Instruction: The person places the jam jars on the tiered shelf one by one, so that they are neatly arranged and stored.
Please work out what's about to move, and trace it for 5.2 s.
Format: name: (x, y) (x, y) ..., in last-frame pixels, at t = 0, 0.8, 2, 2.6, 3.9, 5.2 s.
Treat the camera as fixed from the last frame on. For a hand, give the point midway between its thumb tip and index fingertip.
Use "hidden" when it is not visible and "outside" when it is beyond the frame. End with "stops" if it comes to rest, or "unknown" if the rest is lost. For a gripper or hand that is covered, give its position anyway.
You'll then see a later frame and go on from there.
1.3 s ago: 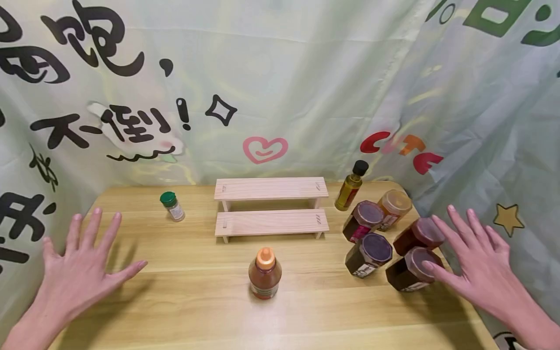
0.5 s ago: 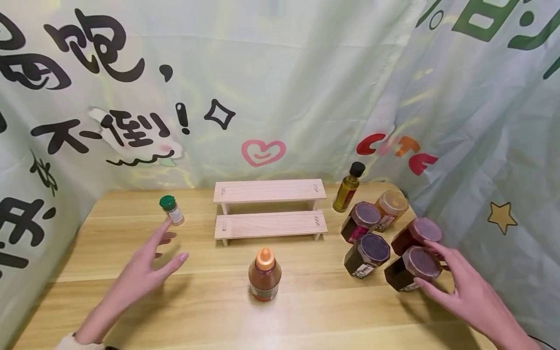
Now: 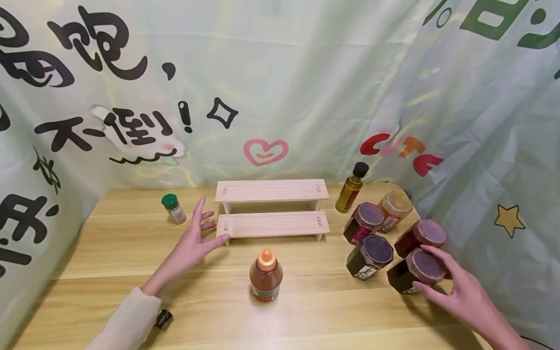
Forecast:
dark jam jar with white and pink label: (417, 271) (442, 259) (343, 196) (293, 183) (251, 174) (251, 174)
left hand: (219, 215) (227, 210) (232, 206) stops
right hand: (425, 267) (451, 253) (349, 185) (294, 174) (251, 162) (329, 182)

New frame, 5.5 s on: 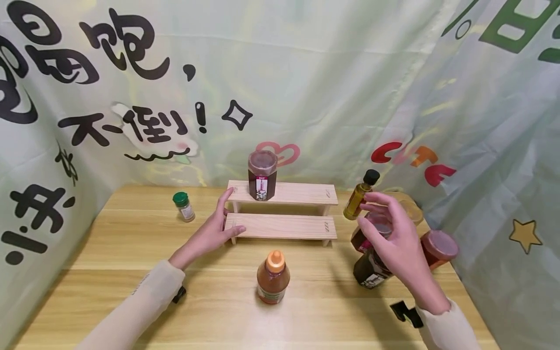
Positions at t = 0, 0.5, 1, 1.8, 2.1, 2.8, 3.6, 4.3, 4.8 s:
dark purple jam jar with white label: (372, 268) (372, 268) (372, 268) (379, 266) (379, 266) (366, 255) (343, 218) (323, 194) (311, 183)
right hand: (367, 207) (392, 236) (392, 257) (388, 262) (387, 264) (376, 251) (353, 212) (332, 188) (319, 175)

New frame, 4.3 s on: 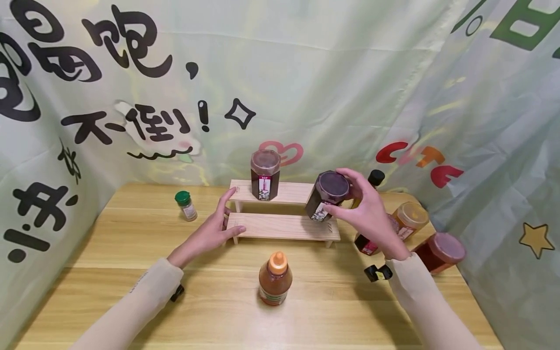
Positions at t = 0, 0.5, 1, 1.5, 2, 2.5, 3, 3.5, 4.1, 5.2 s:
dark purple jam jar with white label: (327, 195) (315, 183) (311, 179) stops
right hand: (336, 189) (323, 175) (319, 170) (319, 168) (319, 168) (324, 167) (346, 173) (373, 189) (393, 213) (387, 230)

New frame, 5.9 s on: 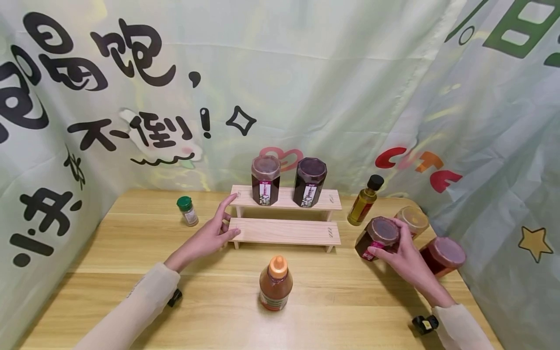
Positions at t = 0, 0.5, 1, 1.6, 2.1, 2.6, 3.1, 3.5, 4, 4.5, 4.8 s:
dark jam jar with magenta label: (377, 238) (375, 241) (371, 237) (350, 233) (330, 227) (306, 224) (281, 223) (269, 221) (261, 221) (255, 220) (253, 219)
right hand: (387, 234) (387, 236) (379, 234) (357, 228) (335, 222) (308, 220) (284, 220) (271, 218) (263, 217) stops

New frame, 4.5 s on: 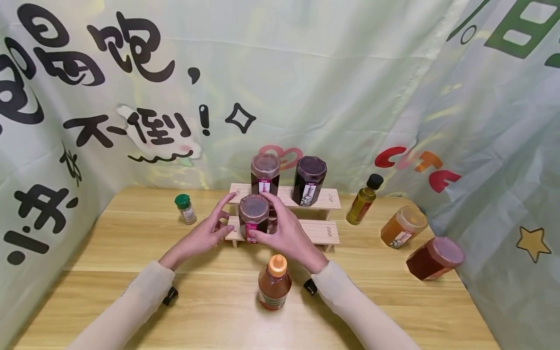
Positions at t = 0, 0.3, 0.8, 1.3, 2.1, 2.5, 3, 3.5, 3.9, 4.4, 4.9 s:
right hand: (259, 213) (260, 212) (260, 212) (259, 212) (280, 208) (307, 205) (356, 201) (409, 205) (437, 214) (456, 224) (451, 241)

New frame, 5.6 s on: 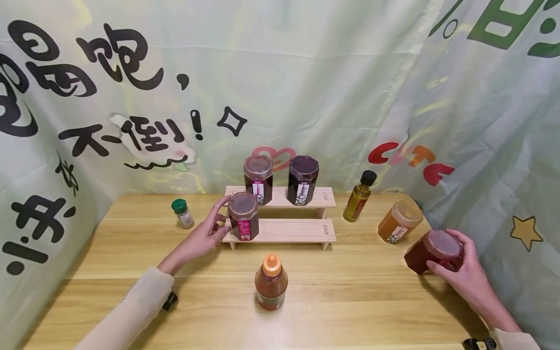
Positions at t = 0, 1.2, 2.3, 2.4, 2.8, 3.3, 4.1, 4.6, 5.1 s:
red jam jar: (432, 252) (417, 249) (361, 233) (356, 232) (334, 229) (308, 227) (287, 224) (283, 220) (281, 218)
right hand: (444, 246) (431, 241) (375, 227) (368, 226) (344, 223) (317, 222) (295, 219) (290, 216) (287, 213)

